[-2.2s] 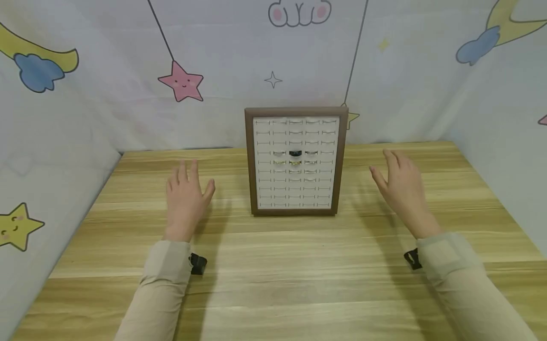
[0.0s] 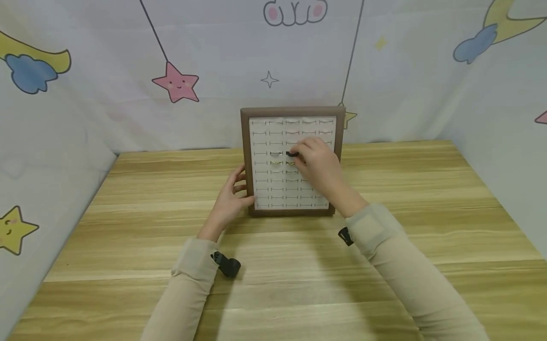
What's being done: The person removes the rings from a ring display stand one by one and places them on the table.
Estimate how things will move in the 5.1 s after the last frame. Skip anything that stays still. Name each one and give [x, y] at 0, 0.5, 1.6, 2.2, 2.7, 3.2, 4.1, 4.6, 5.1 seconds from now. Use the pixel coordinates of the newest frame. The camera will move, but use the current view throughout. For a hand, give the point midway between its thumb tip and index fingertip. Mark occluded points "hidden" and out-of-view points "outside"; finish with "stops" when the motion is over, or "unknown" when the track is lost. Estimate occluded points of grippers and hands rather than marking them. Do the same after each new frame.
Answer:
black ring: [292, 153] [293, 153] [356, 131] [348, 173] [346, 181] stops
right hand: [287, 156] [290, 156] [351, 132] [346, 170] [343, 179] [347, 175] [344, 130] [295, 159] [284, 167]

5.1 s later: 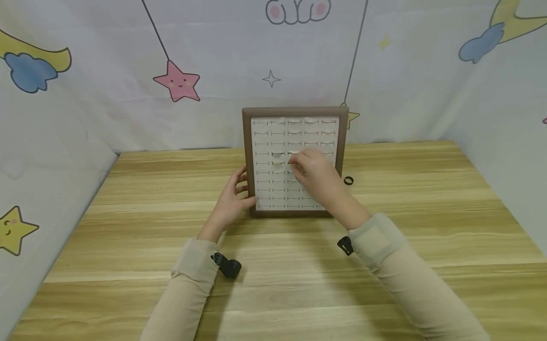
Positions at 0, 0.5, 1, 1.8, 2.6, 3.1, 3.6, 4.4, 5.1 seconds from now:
gold ring: [293, 164] [292, 163] [292, 163] [330, 134] [356, 165] [359, 179] stops
right hand: [287, 166] [285, 166] [286, 165] [326, 132] [352, 160] [355, 177] [354, 178] [362, 152] [333, 126]

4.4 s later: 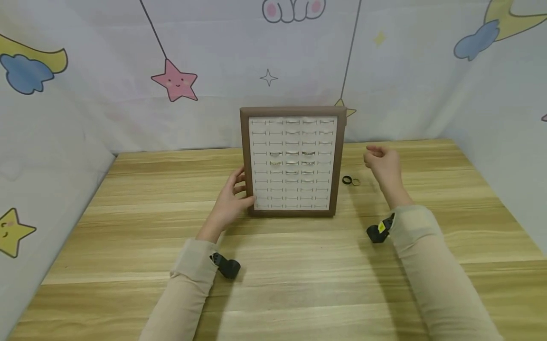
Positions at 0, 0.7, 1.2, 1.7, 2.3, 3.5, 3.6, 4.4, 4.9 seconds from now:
thin gold ring: [275, 164] [275, 164] [275, 164] [275, 164] [276, 163] [306, 148] [314, 142] [361, 156] [366, 177]
right hand: [360, 152] [330, 126] [279, 161] [271, 165] [271, 166] [302, 146] [310, 141] [356, 151] [360, 175]

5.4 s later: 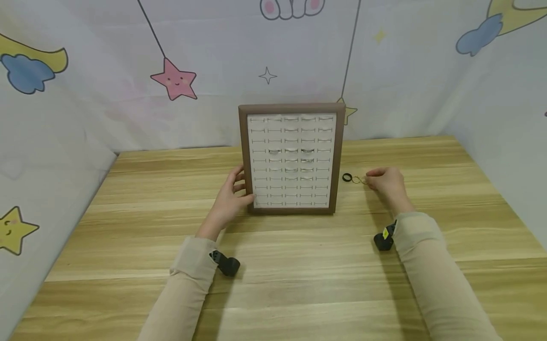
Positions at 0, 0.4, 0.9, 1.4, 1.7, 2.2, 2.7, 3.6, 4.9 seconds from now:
silver ring: [274, 152] [274, 152] [274, 152] [274, 152] [274, 152] [274, 152] [274, 152] [274, 152] [309, 129]
right hand: [359, 177] [360, 178] [368, 158] [355, 125] [320, 129] [277, 150] [268, 153] [270, 154] [305, 130]

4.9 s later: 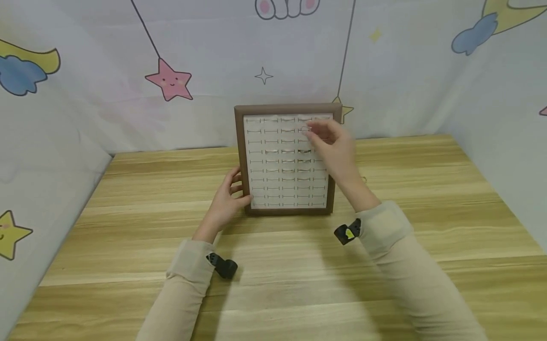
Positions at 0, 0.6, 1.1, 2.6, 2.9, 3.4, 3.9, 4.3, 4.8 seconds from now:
silver ring: [305, 130] [366, 137] [372, 167] [370, 181] stops
right hand: [302, 130] [360, 135] [367, 162] [369, 174] [368, 158] [349, 141] [318, 145] [300, 152] [297, 153]

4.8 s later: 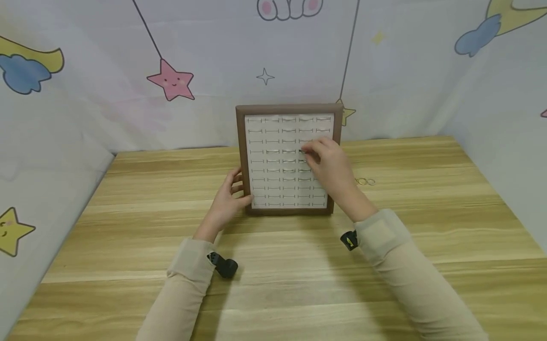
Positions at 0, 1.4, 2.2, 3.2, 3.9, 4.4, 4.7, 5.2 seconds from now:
dark silver ring: [304, 152] [332, 144] [374, 154] [380, 180] stops
right hand: [298, 153] [327, 141] [367, 148] [374, 180] [378, 170] [358, 140] [330, 144] [302, 163]

